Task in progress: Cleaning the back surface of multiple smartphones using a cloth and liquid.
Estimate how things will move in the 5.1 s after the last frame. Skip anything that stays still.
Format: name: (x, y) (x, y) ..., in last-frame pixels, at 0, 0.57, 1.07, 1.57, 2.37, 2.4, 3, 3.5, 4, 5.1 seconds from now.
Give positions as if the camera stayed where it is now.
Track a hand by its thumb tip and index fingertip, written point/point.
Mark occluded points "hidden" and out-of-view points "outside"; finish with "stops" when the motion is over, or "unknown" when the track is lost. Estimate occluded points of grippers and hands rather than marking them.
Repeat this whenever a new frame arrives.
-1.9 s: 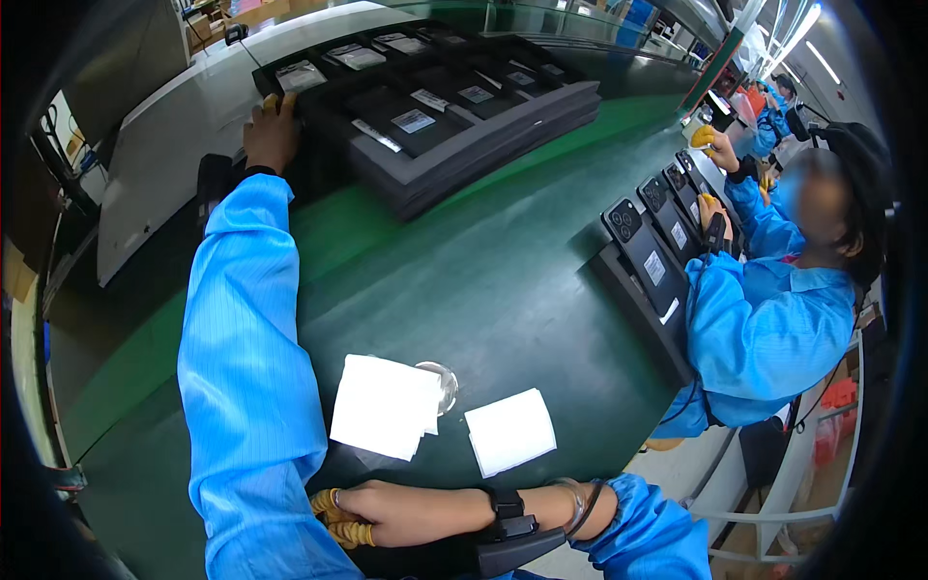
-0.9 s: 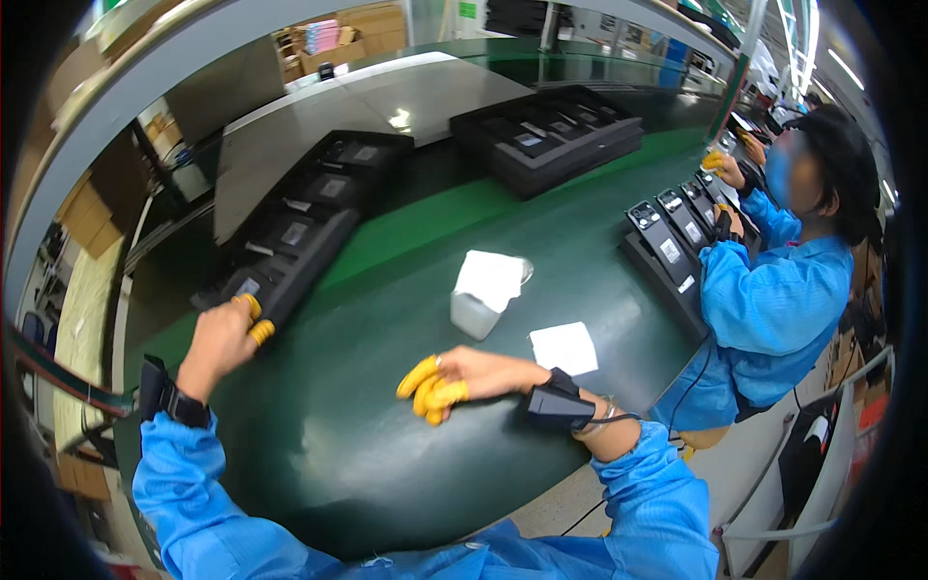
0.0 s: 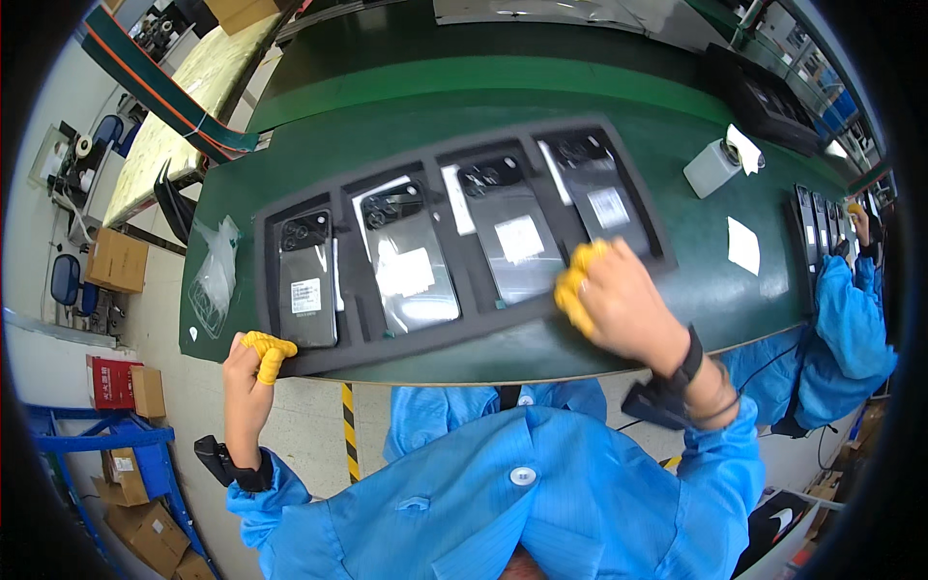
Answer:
black foam tray: (457, 249) (508, 304) stops
dark smartphone: (306, 280) (356, 312) (356, 312) (328, 308) (328, 287) (326, 280) (340, 238) stops
dark smartphone: (406, 258) (463, 298) (462, 284) (453, 256) stops
dark smartphone: (510, 225) (576, 297) (582, 299) (574, 267) stops
dark smartphone: (597, 196) (664, 295) (664, 295) (658, 290) (674, 282) (672, 273) (657, 240) stops
clear protective films: hidden hidden hidden hidden hidden hidden (569, 270) (595, 244) (654, 244) (499, 156)
left hand: (284, 352)/(284, 350) (424, 254)/(424, 225) (436, 220)/(438, 201) (312, 254)/(316, 227) (315, 212)/(317, 198) (320, 201)/(322, 188) (545, 370)/(546, 336) (563, 367)/(551, 325) (638, 327)/(638, 297) (450, 317)/(429, 286)
right hand: (563, 300)/(573, 291) (587, 233)/(589, 216) (585, 236)/(587, 209) (637, 239)/(646, 225) (655, 227)/(660, 190) (658, 216)/(664, 181) (591, 349)/(576, 304) (593, 279)/(592, 265) (651, 311)/(655, 280) (543, 185)/(541, 171)

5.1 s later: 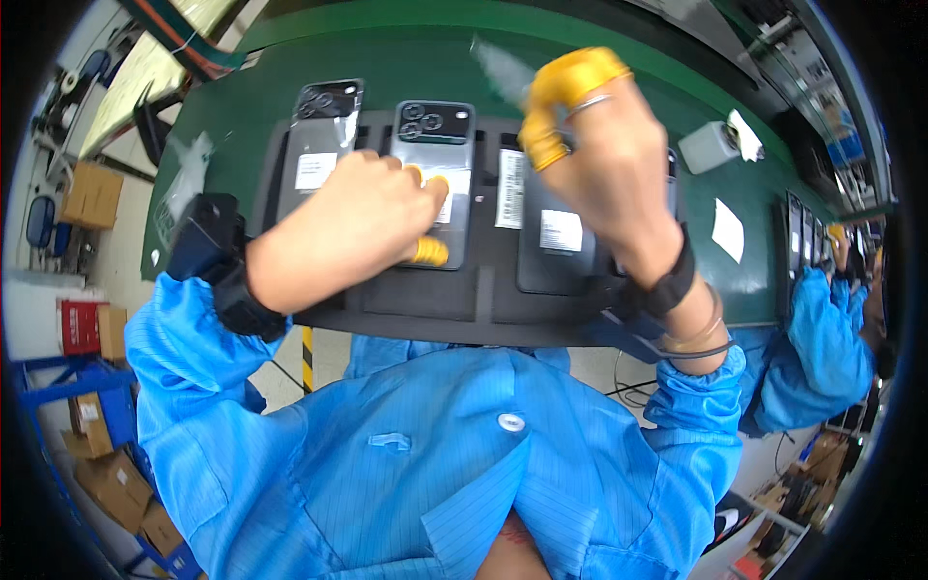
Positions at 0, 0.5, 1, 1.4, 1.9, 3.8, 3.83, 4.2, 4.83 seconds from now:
white cleaning cloth: (744, 135) (744, 135) (744, 135) (744, 135) (744, 135) (692, 163) (691, 166) (655, 152) (611, 139)
clear protective films: (503, 72) (448, 160) (353, 34) (334, 149) (325, 122) hidden hidden hidden hidden
left hand: (426, 236)/(409, 201) (395, 236)/(389, 219) (297, 255)/(290, 206) (285, 236)/(281, 219) (298, 253)/(293, 213) (587, 289)/(618, 248) (585, 291)/(615, 249) (581, 313)/(603, 269) (574, 314)/(596, 271)
right hand: (543, 110)/(545, 91) (448, 249)/(442, 211) (382, 82)/(369, 47) (330, 238)/(331, 182) (346, 102)/(350, 93) (724, 168)/(705, 149) (720, 166)/(703, 146) (664, 176)/(659, 147) (628, 186)/(625, 166)

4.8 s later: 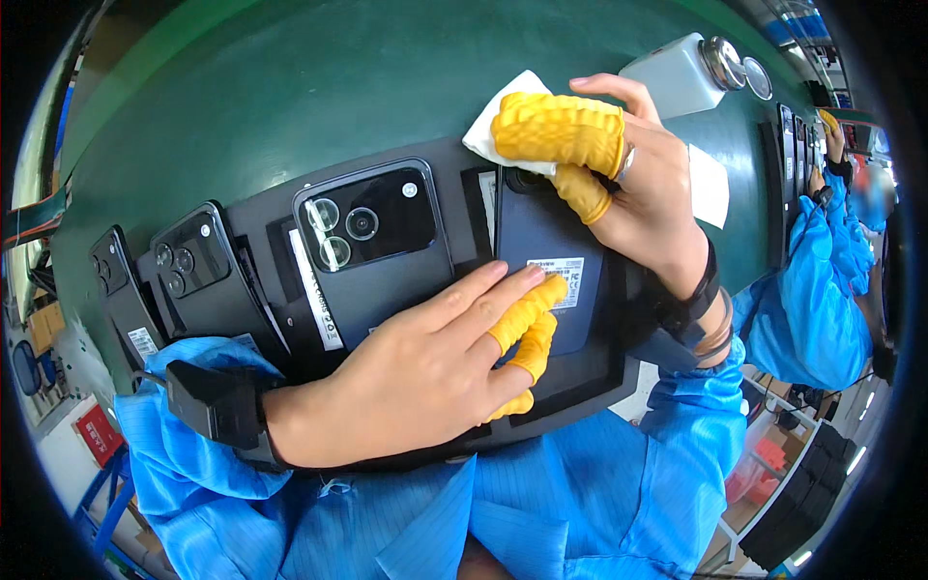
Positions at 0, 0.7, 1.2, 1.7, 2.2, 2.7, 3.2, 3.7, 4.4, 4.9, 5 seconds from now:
white cleaning cloth: (508, 123) (605, 123) (592, 144) (550, 131) (558, 141) (615, 135) (534, 150) (552, 116) (558, 135) (562, 147) (559, 166)
left hand: (494, 403)/(517, 341) (501, 404)/(527, 341) (499, 400)/(519, 345) (489, 400)/(513, 344) (493, 396)/(517, 340) (501, 393)/(527, 338) (466, 372)/(494, 317) (465, 324)/(498, 280) (468, 273)/(493, 212) (484, 316)/(512, 258) (496, 331)/(531, 275)
right hand: (554, 190)/(544, 166) (612, 154)/(606, 119) (600, 193)/(598, 157) (574, 180)/(564, 153) (585, 179)/(575, 158) (633, 170)/(624, 141) (525, 203)/(518, 174) (517, 162)/(498, 141) (486, 90)/(484, 81) (548, 196)/(529, 175) (548, 216)/(529, 193)

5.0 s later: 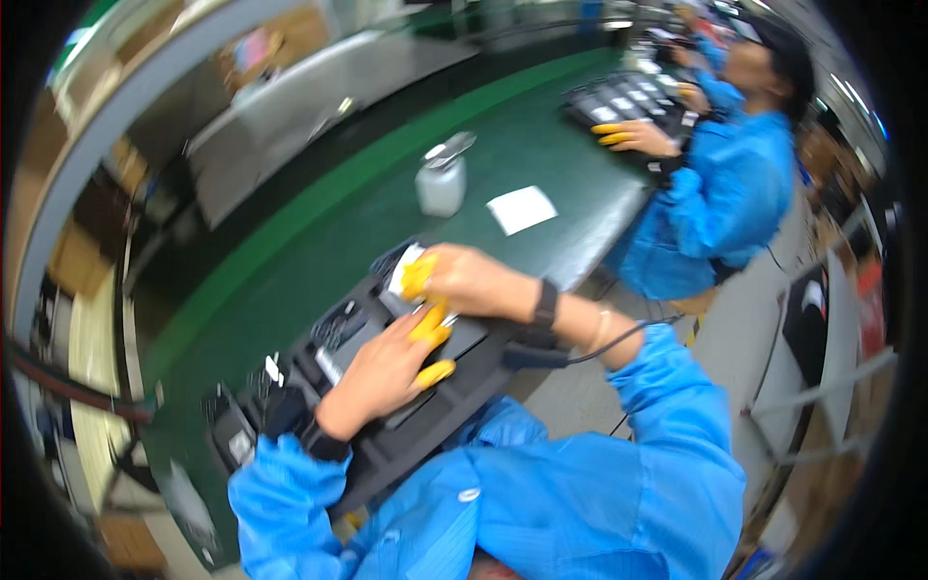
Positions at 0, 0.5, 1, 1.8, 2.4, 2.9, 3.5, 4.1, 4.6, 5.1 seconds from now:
white cleaning cloth: (409, 271) (439, 220) (414, 242) (403, 287) (387, 258) (415, 252) (384, 261) (384, 267) (413, 243) (424, 266)
left hand: (444, 372)/(440, 331) (450, 390)/(442, 343) (444, 402)/(437, 356) stops
right hand: (430, 298)/(408, 293) (448, 227)/(434, 217) (428, 258)/(409, 244) (431, 306)/(416, 292) (408, 280)/(393, 273) (430, 262)/(417, 254) (405, 277)/(387, 273) (414, 276)/(394, 269) (431, 245)/(413, 244) (447, 281)/(423, 269)

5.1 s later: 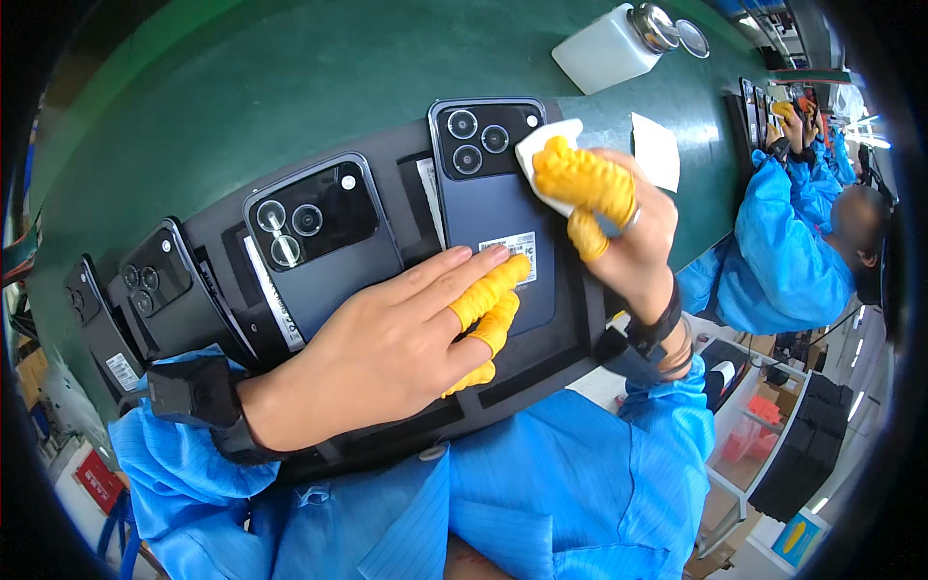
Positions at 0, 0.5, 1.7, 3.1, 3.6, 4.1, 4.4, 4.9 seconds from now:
white cleaning cloth: (548, 159) (582, 165) (541, 366) (588, 154) (557, 89) (561, 156) (578, 89) (626, 190)
left hand: (467, 373)/(488, 319) (472, 370)/(487, 317) (526, 319)/(503, 297) (471, 373)/(506, 314) (470, 383)/(501, 323) (466, 380)/(497, 321) stops
right hand: (563, 201)/(553, 171) (602, 194)/(594, 170) (586, 361)/(563, 296) (611, 179)/(594, 146) (581, 117)/(571, 78) (589, 201)/(579, 172) (598, 110)/(585, 79) (657, 208)/(629, 164)

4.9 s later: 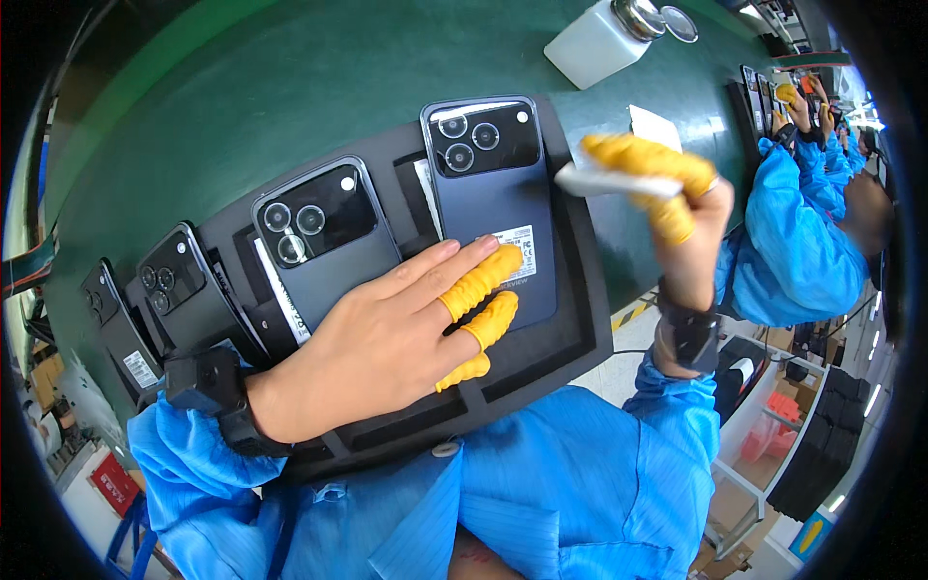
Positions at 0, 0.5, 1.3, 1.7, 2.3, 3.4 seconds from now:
white cleaning cloth: (612, 181) (651, 13) (383, 209) (407, 176) (376, 166) (449, 171)
left hand: (470, 371)/(496, 311) (472, 370)/(497, 312) (426, 397)/(435, 349) stops
right hand: (643, 197)/(615, 155) (657, 37)/(663, 18) (444, 250)/(414, 243) (459, 209)/(421, 198) (428, 202)/(390, 184) (486, 215)/(447, 202)

